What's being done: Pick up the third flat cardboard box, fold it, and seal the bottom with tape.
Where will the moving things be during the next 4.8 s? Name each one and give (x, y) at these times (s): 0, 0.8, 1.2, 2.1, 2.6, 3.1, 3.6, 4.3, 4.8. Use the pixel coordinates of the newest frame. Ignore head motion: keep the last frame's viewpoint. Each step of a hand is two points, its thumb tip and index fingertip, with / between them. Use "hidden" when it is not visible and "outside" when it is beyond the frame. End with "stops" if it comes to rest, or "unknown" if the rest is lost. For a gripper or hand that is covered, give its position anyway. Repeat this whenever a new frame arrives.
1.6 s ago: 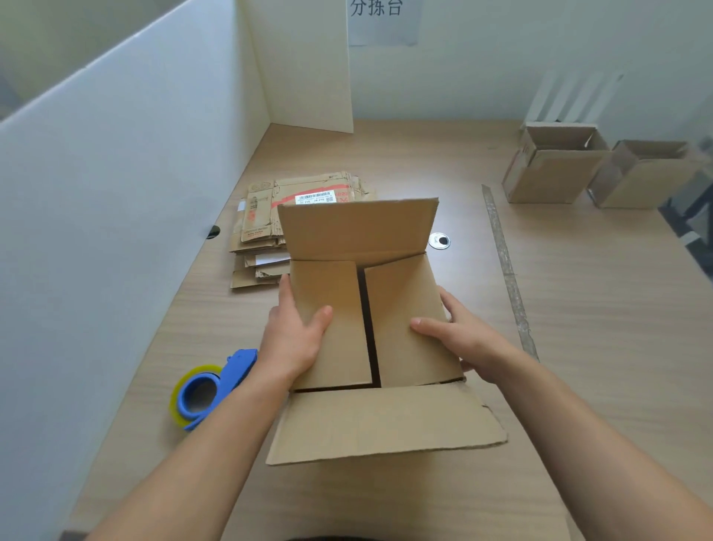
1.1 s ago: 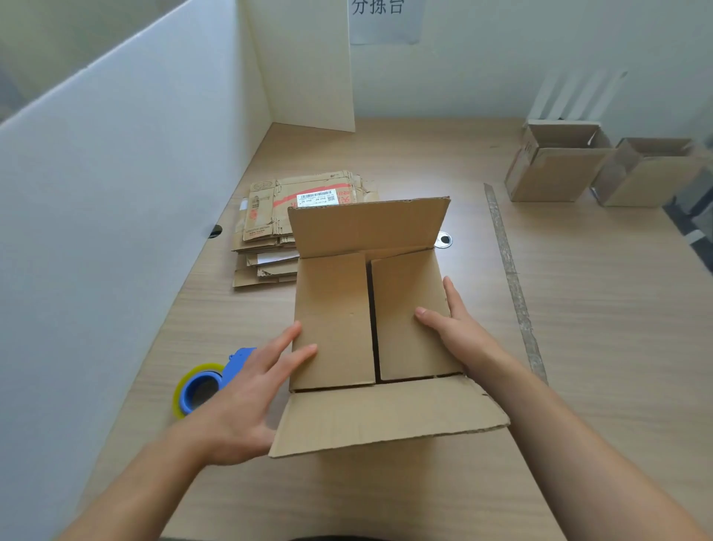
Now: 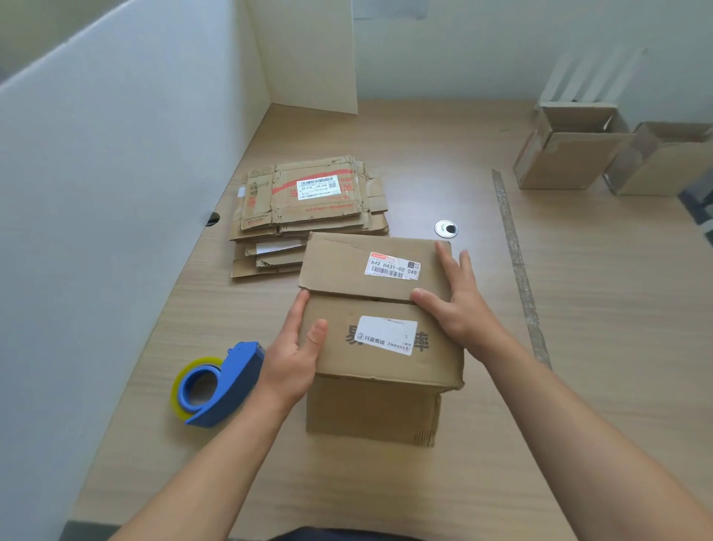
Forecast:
brown cardboard box with white labels: (379, 323) (364, 373) (355, 372) stops
blue tape dispenser with yellowish roll: (217, 385) (217, 385) (217, 385) (186, 378) (204, 371) (221, 339) (301, 344) (317, 344) (320, 349)
left hand: (326, 316)/(309, 285) (314, 379)/(303, 347) (311, 373)/(298, 338) (251, 377)/(253, 345) (243, 379)/(229, 334) (247, 365)/(253, 315) (306, 374)/(334, 337) (313, 383)/(348, 341) (311, 392)/(346, 345)
right hand: (410, 292)/(434, 238) (393, 344)/(398, 320) (376, 365)/(385, 338) (337, 382)/(350, 359) (337, 380)/(348, 355) (344, 368)/(347, 333) (367, 362)/(356, 355) (373, 359)/(370, 365) (454, 350)/(449, 360)

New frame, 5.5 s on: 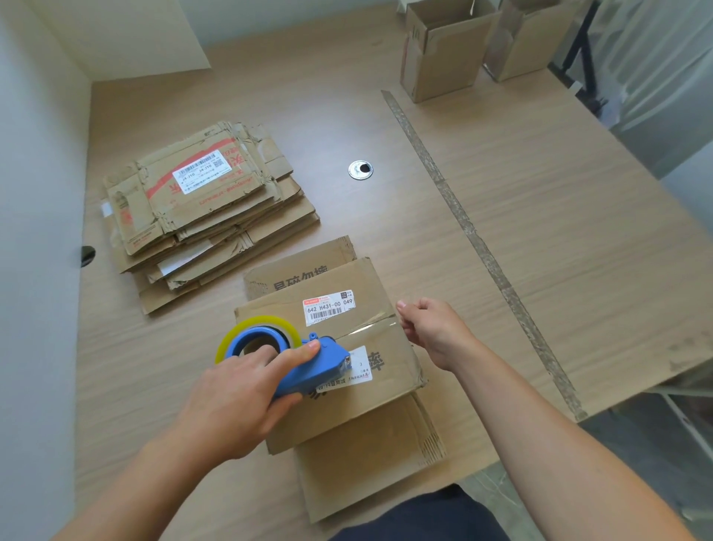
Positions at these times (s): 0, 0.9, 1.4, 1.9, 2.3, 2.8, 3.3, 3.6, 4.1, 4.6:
brown cardboard box with white labels: (332, 356) (326, 355) (329, 355) (324, 355) (324, 355) (313, 362) (320, 355) (318, 355) (317, 356) (334, 342)
blue tape dispenser with yellowish roll: (286, 358) (287, 357) (255, 365) (143, 411) (134, 421) (188, 416) (194, 421) (193, 426) (198, 428) (241, 426)
left hand: (293, 408)/(308, 342) (301, 384)/(314, 320) (269, 355)/(292, 304) (161, 403)/(200, 355) (150, 413)/(184, 378) (209, 398)/(221, 368) (210, 406)/(225, 374) (210, 408)/(226, 377) (213, 412)/(225, 388) (253, 408)/(263, 389)
right hand: (397, 304)/(406, 314) (377, 308)/(394, 315) (379, 303)/(393, 316) (379, 304)/(392, 317) (377, 304)/(389, 313) (351, 342)/(356, 326) (304, 397)/(317, 348) (288, 409)/(298, 354) (302, 387)/(302, 349) (366, 323)/(398, 272)

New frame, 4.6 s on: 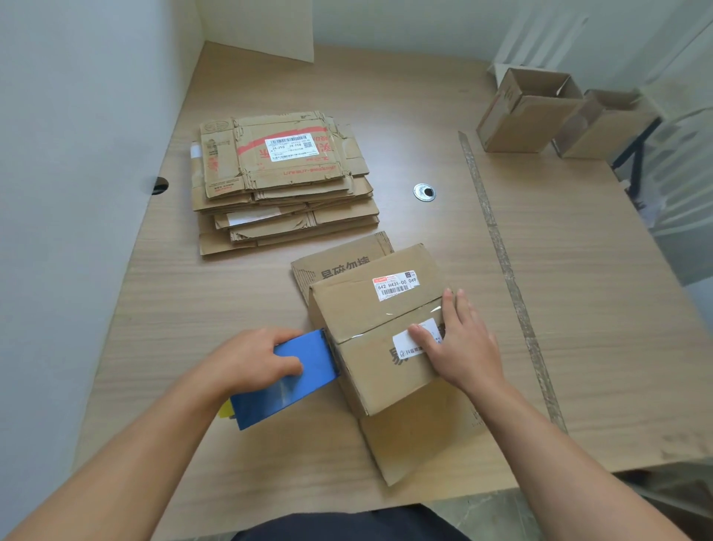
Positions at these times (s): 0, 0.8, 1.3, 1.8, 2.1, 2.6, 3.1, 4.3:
brown cardboard box with white labels: (384, 330) (388, 326) (388, 327) (390, 325) (392, 323) (372, 316) (344, 310) (347, 310)
blue tape dispenser with yellowish roll: (281, 378) (250, 399) (280, 381) (287, 395) (259, 381) (235, 383) (230, 380) (300, 384)
left hand: (298, 366)/(307, 352) (254, 395)/(279, 356) (291, 368)/(299, 359) (297, 382)/(300, 369) (263, 375)/(266, 330) (231, 398)/(229, 333) (235, 406)/(242, 354) (284, 411)/(312, 345)
right hand: (414, 324)/(450, 288) (355, 346)/(359, 306) (354, 347)/(358, 307) (351, 341)/(358, 303) (336, 351)/(349, 304) (350, 394)/(332, 343) (356, 368)/(322, 341) (352, 347)/(361, 356)

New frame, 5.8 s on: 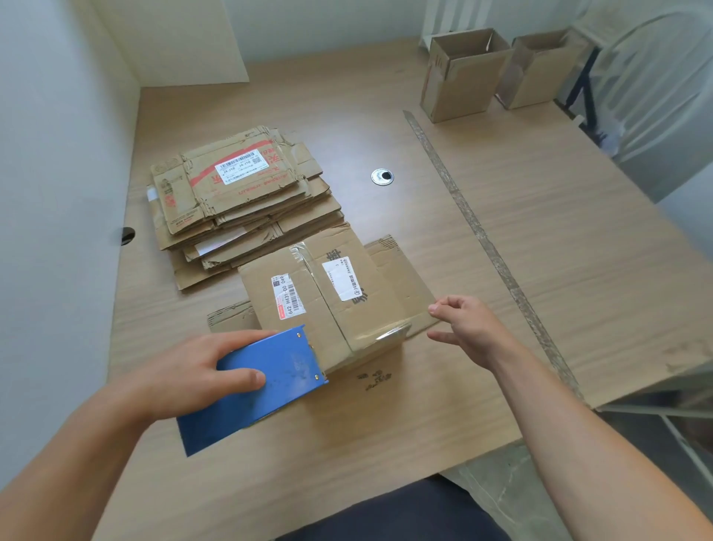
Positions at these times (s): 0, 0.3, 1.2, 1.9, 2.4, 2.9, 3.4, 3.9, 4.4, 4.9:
brown cardboard box with white labels: (325, 307) (325, 307) (325, 307) (325, 307) (325, 307) (312, 300) (307, 301) stops
blue tape dispenser with yellowish roll: (252, 388) (241, 394) (232, 404) (233, 402) (235, 402) (239, 397) (238, 401) (227, 413) (183, 441) (215, 422)
left hand: (264, 374)/(290, 324) (257, 382)/(287, 338) (250, 388)/(275, 352) (253, 388)/(272, 361) (254, 387)/(273, 361) (257, 383)/(278, 355) (251, 389)/(274, 354) (236, 403)/(258, 359) (193, 430)/(223, 382) (231, 406)/(248, 373)
right hand: (426, 308)/(435, 312) (434, 305)/(440, 310) (411, 315)/(420, 324) (413, 325)/(405, 325) (407, 326)/(398, 336) (395, 313)/(399, 309) (335, 357)/(316, 317) (334, 353)/(314, 318) (328, 354)/(314, 319) (321, 356)/(311, 322)

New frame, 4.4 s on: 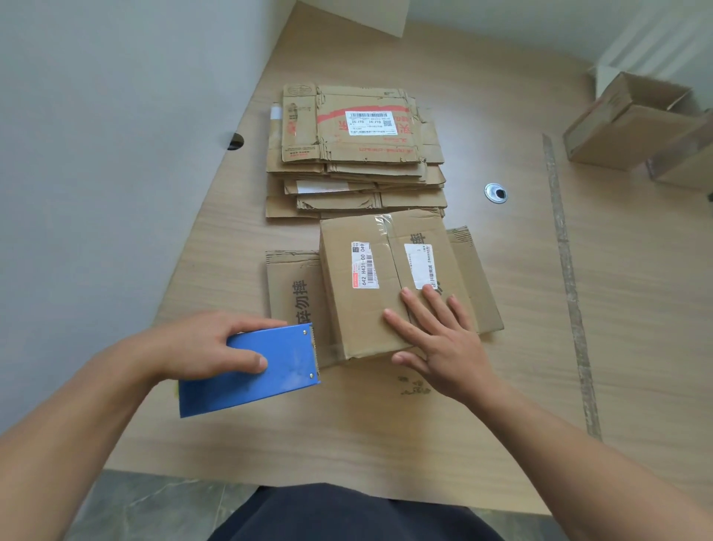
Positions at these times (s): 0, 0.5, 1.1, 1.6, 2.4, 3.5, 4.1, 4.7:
brown cardboard box with white labels: (393, 288) (391, 289) (391, 287) (391, 287) (396, 287) (444, 343) (444, 348) (448, 318)
blue tape dispenser with yellowish roll: (248, 370) (272, 362) (287, 362) (294, 364) (259, 358) (274, 320) (292, 323) (289, 328)
left hand: (263, 366)/(298, 332) (291, 355)/(317, 331) (311, 349)/(322, 333) (316, 342)/(317, 332) (265, 337)/(259, 302) (279, 299)/(277, 260) (299, 301)/(301, 262) (295, 307)/(299, 267)
right hand: (393, 348)/(391, 307) (388, 347)/(387, 309) (353, 356)/(348, 313) (355, 351)/(351, 309) (354, 359)/(353, 312) (386, 359)/(411, 297) (389, 350)/(397, 311) (425, 377)/(407, 321)

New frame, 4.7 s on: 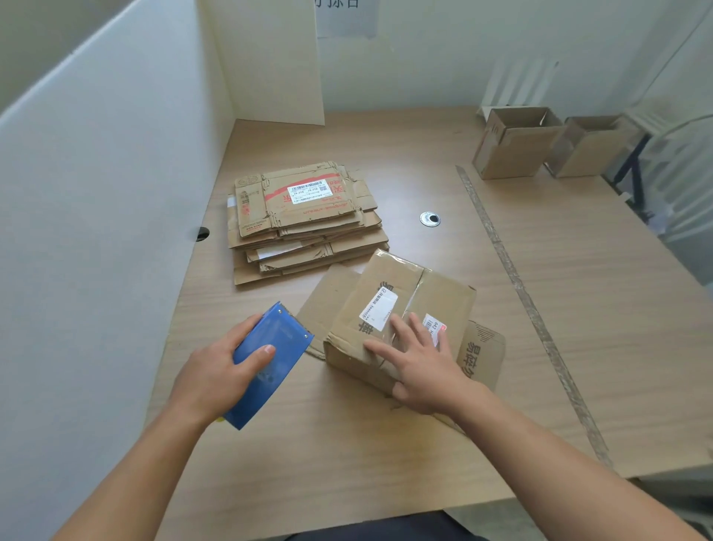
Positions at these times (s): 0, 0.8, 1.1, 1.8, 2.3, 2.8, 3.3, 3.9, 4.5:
brown cardboard box with white labels: (401, 323) (360, 323) stops
blue tape dispenser with yellowish roll: (264, 364) (281, 361) (286, 358) (323, 360) (240, 377) (246, 375) (237, 367) (243, 374) (246, 372)
left hand: (265, 344)/(263, 311) (275, 377)/(284, 326) (286, 379)/(299, 335) (317, 380)/(340, 329) (260, 376)/(288, 334) (275, 369)/(298, 344) (265, 362)/(280, 353) (266, 365)/(281, 361) (272, 364)/(283, 358)
right hand: (399, 382)/(370, 337) (365, 354)/(351, 338) (344, 351)/(331, 308) (366, 341)/(374, 347) (444, 353)/(452, 370) (446, 354)/(459, 367) (450, 352)/(462, 363) (429, 355)/(431, 370) (435, 363)/(429, 376)

